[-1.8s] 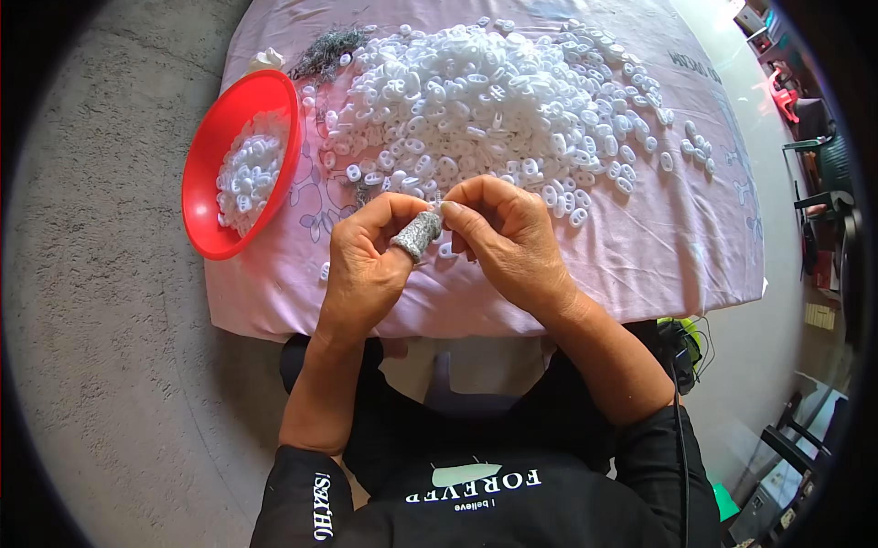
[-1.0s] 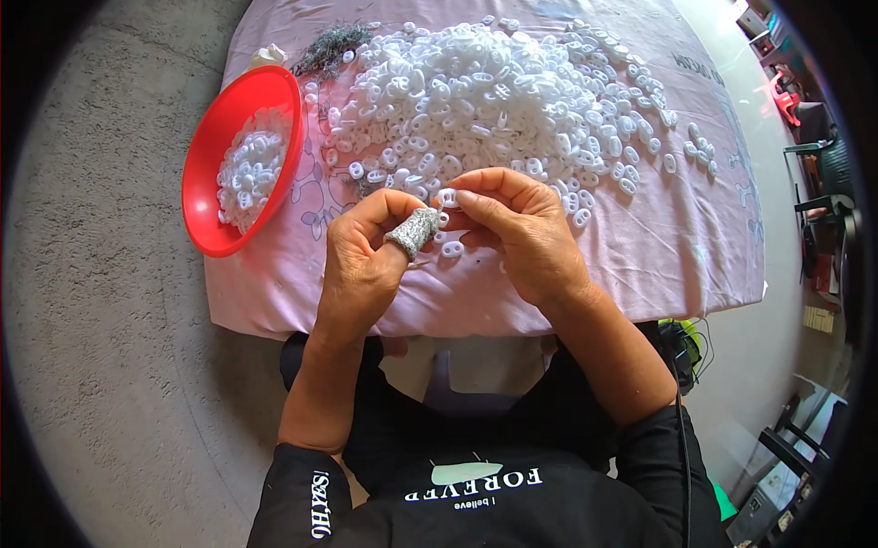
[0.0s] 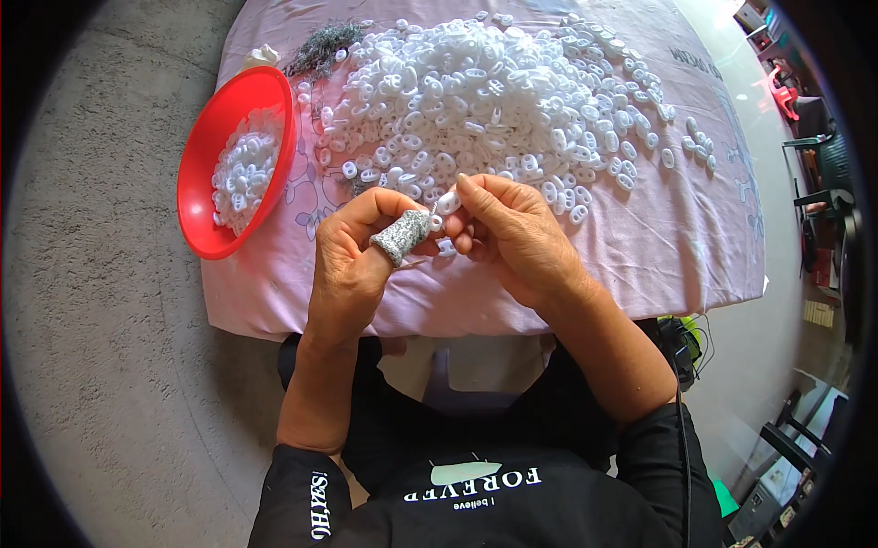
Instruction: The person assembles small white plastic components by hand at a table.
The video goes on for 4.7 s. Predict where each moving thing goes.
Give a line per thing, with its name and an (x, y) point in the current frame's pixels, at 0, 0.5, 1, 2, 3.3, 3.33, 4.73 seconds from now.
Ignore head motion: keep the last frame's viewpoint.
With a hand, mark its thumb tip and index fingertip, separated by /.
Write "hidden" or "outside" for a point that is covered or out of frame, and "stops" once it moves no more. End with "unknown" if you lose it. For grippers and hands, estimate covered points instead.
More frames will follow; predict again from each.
small white plastic insert: (436, 222) (430, 227) (438, 241) (432, 230) hidden hidden hidden
right hand: (467, 178)/(452, 204) (453, 194)/(433, 209) (448, 217)/(430, 211) (457, 203)/(437, 200) stops

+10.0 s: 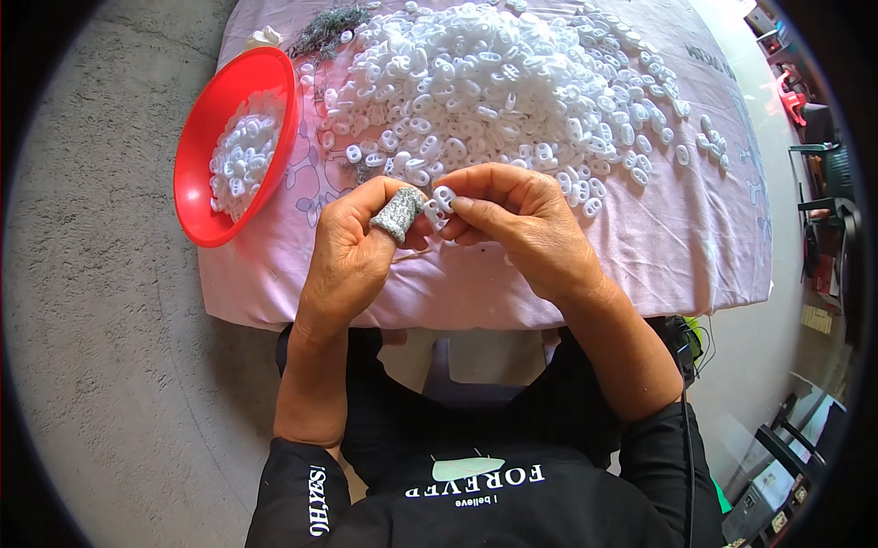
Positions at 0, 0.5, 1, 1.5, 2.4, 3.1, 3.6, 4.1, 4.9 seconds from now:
white oval two-hole plastic shell: (444, 199) (445, 198) (444, 199) (445, 202) (442, 226) (446, 226) (443, 233) stops
small white plastic insert: (434, 215) (438, 218) (437, 218) (440, 221) (442, 240) hidden hidden (438, 243) (439, 246)
left hand: (415, 204)/(426, 210) (422, 214)/(431, 221) (419, 213)/(429, 221) (423, 216)/(435, 219) (445, 255)/(451, 209) (409, 246)/(450, 205) (420, 244)/(448, 215) (436, 249)/(453, 203) (431, 253)/(445, 216)
right hand: (458, 199)/(439, 186) (459, 199)/(440, 185) (459, 199)/(440, 186) (458, 202)/(437, 187) (455, 222)/(441, 192) (460, 219)/(444, 195) (458, 232)/(434, 201) (459, 233)/(442, 199) (455, 232)/(442, 206)

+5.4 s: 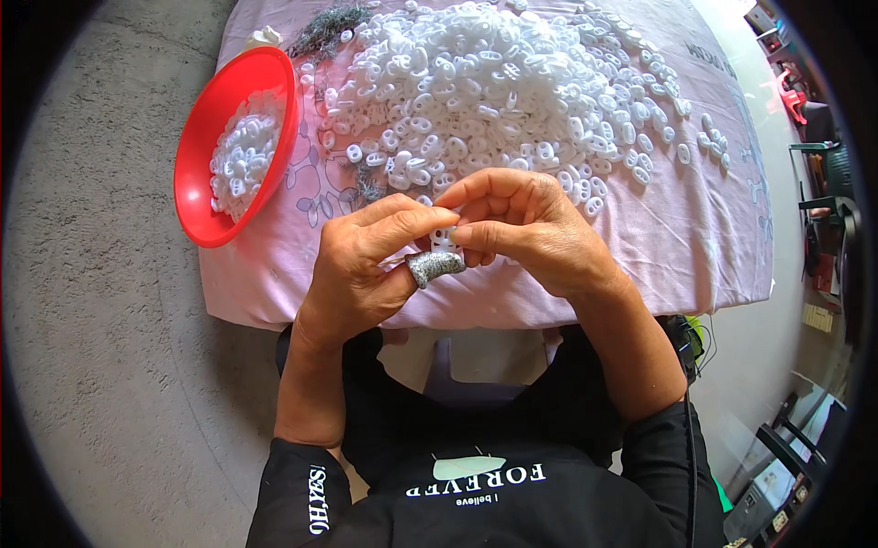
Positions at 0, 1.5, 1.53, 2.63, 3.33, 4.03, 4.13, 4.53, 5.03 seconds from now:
small white plastic insert: (444, 248) (441, 236) (434, 232) hidden hidden hidden hidden hidden hidden
white oval two-hole plastic shell: hidden hidden hidden hidden (436, 217) (444, 214) (447, 212) (468, 184) (466, 185)
left hand: (434, 254)/(453, 217) (432, 240)/(444, 202) (426, 233)/(435, 195) (383, 223)/(397, 204) (409, 216)/(422, 208) (369, 207)/(391, 182) (359, 207)/(378, 182) (363, 228)/(400, 192) (364, 226)/(401, 195)
right hand: (459, 233)/(443, 206) (460, 224)/(440, 196) (462, 220)/(441, 190) (494, 171)/(475, 158) (451, 222)/(446, 200) (453, 217)/(441, 201) (457, 214)/(442, 196) (477, 189)/(461, 172) (479, 189)/(462, 172)

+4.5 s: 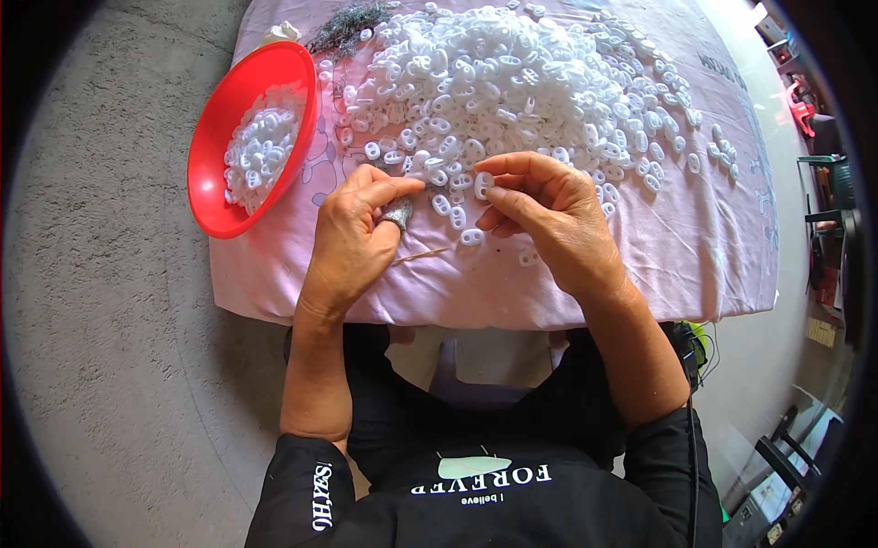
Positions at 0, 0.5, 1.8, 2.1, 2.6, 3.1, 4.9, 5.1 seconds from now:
white oval two-hole plastic shell: (484, 185) (483, 186) (485, 190) (483, 204) (471, 212) (468, 213) (497, 217) (497, 217)
left hand: (378, 225)/(416, 191) (379, 223)/(417, 194) (399, 233)/(412, 217) (397, 228)/(408, 216) (392, 234)/(415, 210) (414, 222)/(421, 201) (422, 212)/(451, 186) (430, 208)/(457, 180)
right hand: (494, 191)/(478, 173) (496, 190)/(479, 173) (492, 194)/(476, 178) (485, 202)/(473, 191) (476, 212)/(466, 195) (473, 213)/(458, 204) (505, 184)/(506, 188) (503, 185)/(505, 189)

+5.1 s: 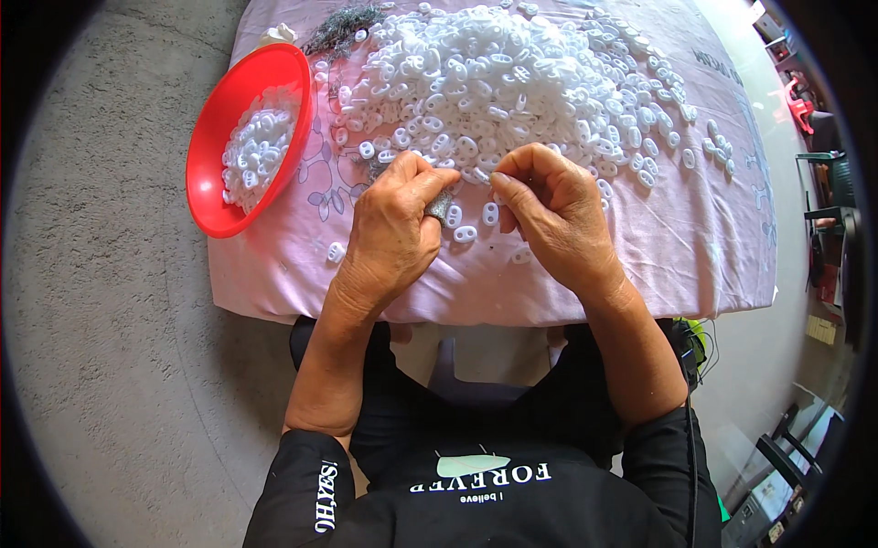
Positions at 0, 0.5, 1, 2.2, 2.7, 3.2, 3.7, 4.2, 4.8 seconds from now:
small white plastic insert: hidden hidden hidden (465, 188) (458, 198) (457, 205) (457, 210) (457, 214) (456, 220)
left hand: (424, 206)/(450, 177) (420, 214)/(447, 193) (428, 215)/(448, 197) (438, 209)/(462, 181) (438, 206)/(453, 138) (443, 205)/(436, 135) (441, 207)/(436, 137) (443, 210)/(441, 146) (442, 214)/(443, 154)
right hand: (496, 182)/(498, 185) (498, 182)/(500, 185) (499, 182)/(500, 182) (493, 182)/(490, 186) (480, 188)/(479, 194) (475, 194)/(472, 199) (470, 198)/(472, 207) (469, 205)/(473, 212) (467, 213)/(472, 215)

